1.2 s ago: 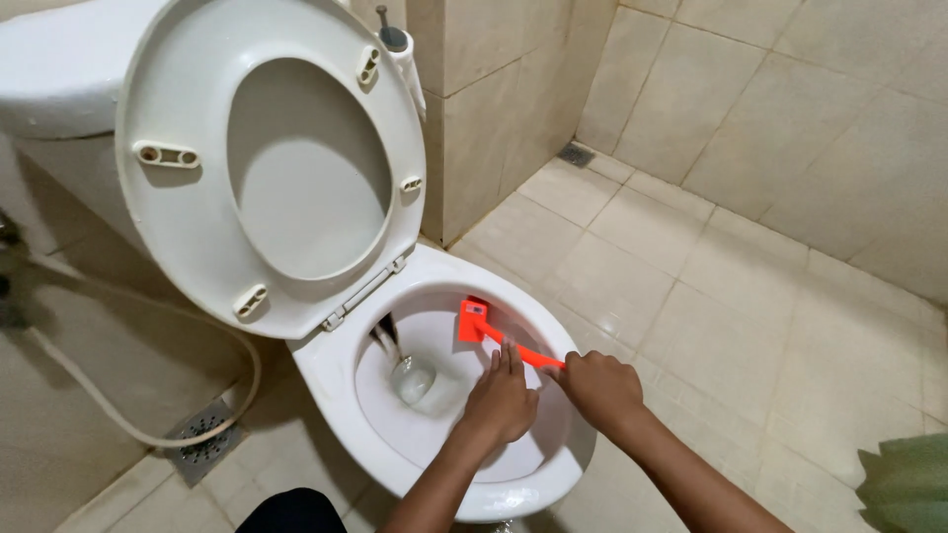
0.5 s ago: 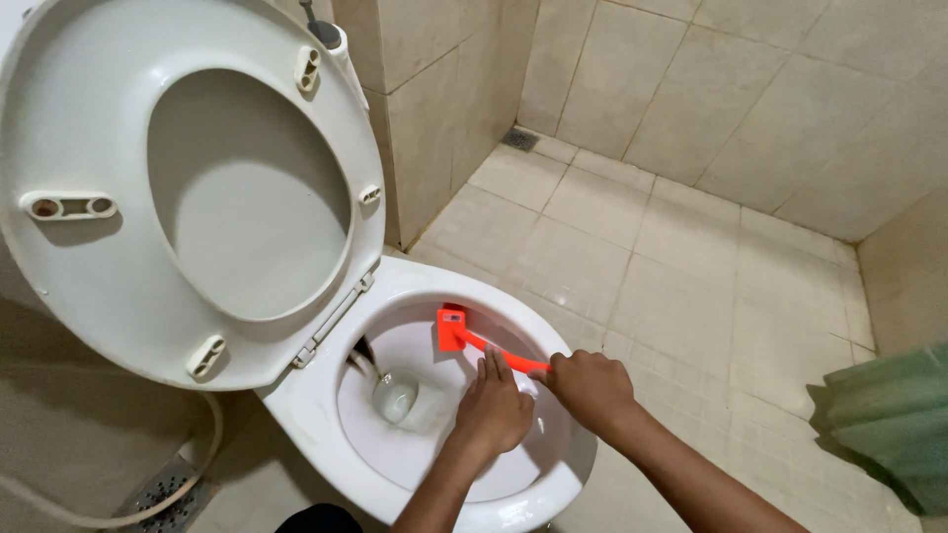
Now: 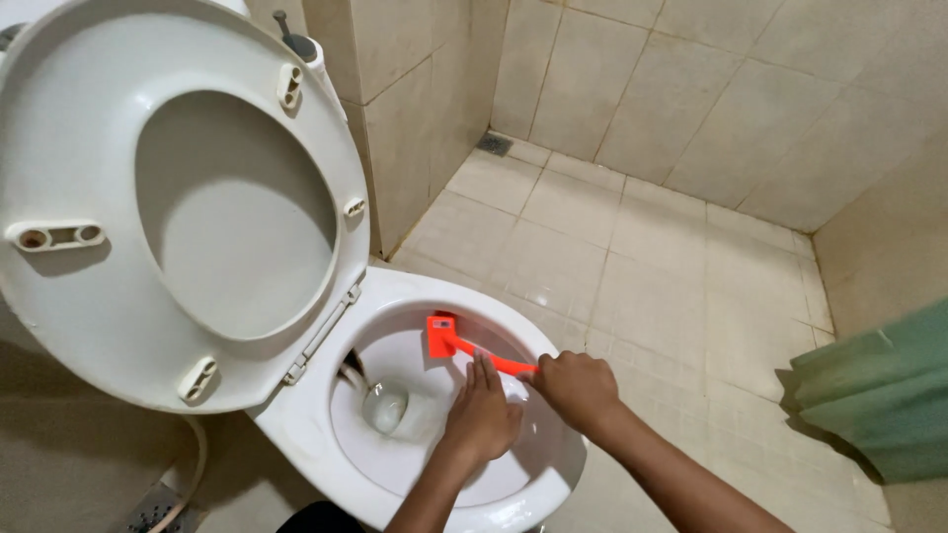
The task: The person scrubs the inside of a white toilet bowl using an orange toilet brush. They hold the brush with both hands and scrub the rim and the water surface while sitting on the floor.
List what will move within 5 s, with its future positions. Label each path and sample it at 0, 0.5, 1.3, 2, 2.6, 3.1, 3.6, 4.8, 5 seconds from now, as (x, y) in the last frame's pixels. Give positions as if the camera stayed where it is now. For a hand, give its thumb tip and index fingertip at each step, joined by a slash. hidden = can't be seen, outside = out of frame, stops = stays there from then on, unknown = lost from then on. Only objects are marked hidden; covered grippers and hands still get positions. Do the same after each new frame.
orange toilet brush: (474, 351) (455, 359) (463, 344) (440, 341) (432, 346) (433, 337) (416, 353) (464, 355) (489, 351)
left hand: (520, 407)/(484, 356) (503, 412)/(464, 360) (510, 395)/(475, 346) (485, 395)/(454, 348) (488, 389)/(445, 352) (491, 380)/(444, 342) (479, 395)/(428, 362) (507, 403)/(473, 358) (526, 402)/(493, 353)
right hand: (523, 380)/(553, 381) (503, 383)/(538, 384) (513, 358)/(550, 352) (493, 352)/(522, 343) (482, 357)/(512, 347) (479, 347)/(507, 334) (467, 360)/(493, 341) (513, 367)/(542, 369) (530, 358)/(563, 362)

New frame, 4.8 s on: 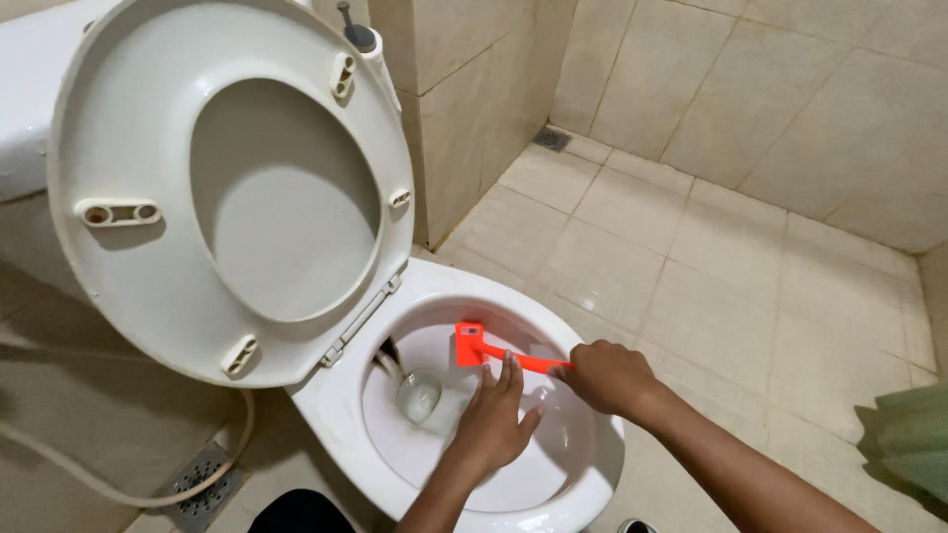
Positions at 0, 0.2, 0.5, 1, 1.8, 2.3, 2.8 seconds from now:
orange toilet brush: (504, 355) (529, 355) (516, 354) (515, 357) (532, 365) (526, 362) (524, 358)
left hand: (543, 412)/(512, 359) (563, 415)/(533, 357) (549, 412)/(520, 359) (552, 417)/(518, 359) (570, 424)/(528, 365) (564, 423)/(526, 359) (568, 418)/(527, 356)
right hand: (553, 375)/(584, 381) (572, 368)/(609, 378) (559, 375)/(594, 380) (559, 380)/(591, 384) (571, 379)/(604, 381) (566, 375)/(598, 375) (567, 371)/(602, 372)

